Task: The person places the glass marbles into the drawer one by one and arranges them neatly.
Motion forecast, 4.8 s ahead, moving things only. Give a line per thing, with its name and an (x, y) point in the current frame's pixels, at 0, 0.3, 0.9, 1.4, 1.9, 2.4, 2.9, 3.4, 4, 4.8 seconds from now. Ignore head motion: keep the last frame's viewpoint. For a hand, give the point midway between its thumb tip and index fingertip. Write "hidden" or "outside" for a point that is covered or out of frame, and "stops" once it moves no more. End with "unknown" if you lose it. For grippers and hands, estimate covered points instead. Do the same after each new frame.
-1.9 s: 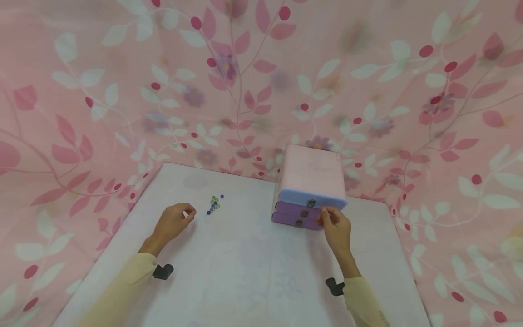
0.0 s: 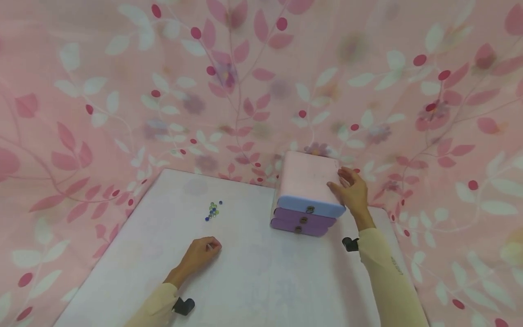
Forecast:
blue plastic drawer: (311, 207) (311, 207) (311, 207) (311, 207) (312, 207) (312, 207) (311, 208) (311, 212) (311, 215) (310, 220)
left hand: (219, 250) (243, 247) (295, 233) (308, 220) (312, 216) (313, 217) (312, 219) (310, 224) (310, 234) (309, 243)

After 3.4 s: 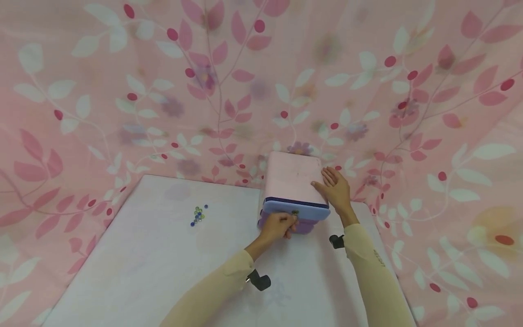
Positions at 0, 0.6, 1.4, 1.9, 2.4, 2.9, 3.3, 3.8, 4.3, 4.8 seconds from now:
blue plastic drawer: (296, 210) (296, 213) (296, 218) (296, 219) (296, 222) stops
left hand: (296, 222) (296, 232) (295, 240) (295, 245) (295, 253) (295, 255) (283, 264) (245, 251) (217, 236) (198, 225)

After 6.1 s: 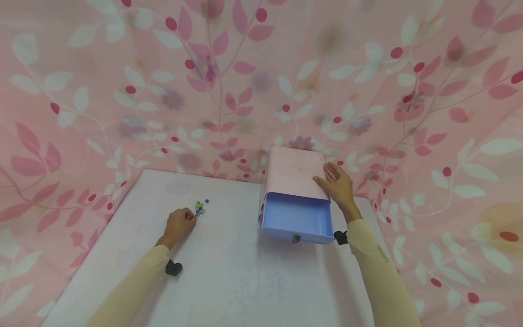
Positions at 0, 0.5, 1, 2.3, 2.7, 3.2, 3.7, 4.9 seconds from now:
dark blue glass marble: (195, 218) (194, 218) (194, 219) (203, 211) (218, 206) (237, 201) (256, 199) (281, 212)
left hand: (191, 220) (191, 220) (190, 221) (202, 213) (217, 207) (236, 202) (255, 200) (282, 212)

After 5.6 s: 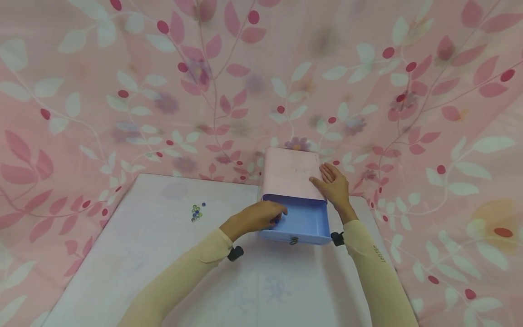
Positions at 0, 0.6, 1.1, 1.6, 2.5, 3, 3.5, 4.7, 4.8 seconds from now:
left hand: (280, 222) (279, 223) (279, 223) (279, 223) (282, 217) (274, 210) (254, 200) (196, 209) (193, 210)

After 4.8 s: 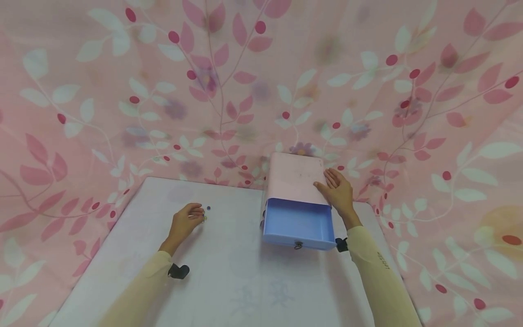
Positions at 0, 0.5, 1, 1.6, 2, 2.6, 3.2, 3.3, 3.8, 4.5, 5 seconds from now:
clear greenish glass marble: hidden (198, 222) (198, 222) (198, 222) (199, 222) (198, 222) (197, 221) (198, 219) (204, 212) (225, 201) (234, 199)
left hand: (199, 213) (192, 218) (194, 221) (196, 222) (197, 221) (195, 221) (194, 220) (194, 219) (201, 213) (222, 200) (231, 198)

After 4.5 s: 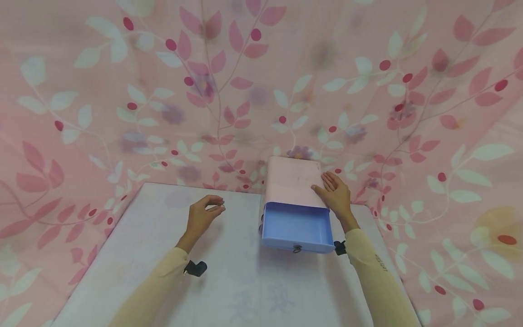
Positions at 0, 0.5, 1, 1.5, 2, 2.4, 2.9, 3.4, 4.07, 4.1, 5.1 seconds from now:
clear greenish glass marble: (223, 205) (232, 203) (245, 205) (259, 210) (267, 214) (271, 218) (274, 222) (279, 229) hidden hidden hidden
left hand: (221, 204) (229, 202) (242, 204) (256, 209) (267, 214) (272, 219) (276, 224) (281, 232) (281, 237) stops

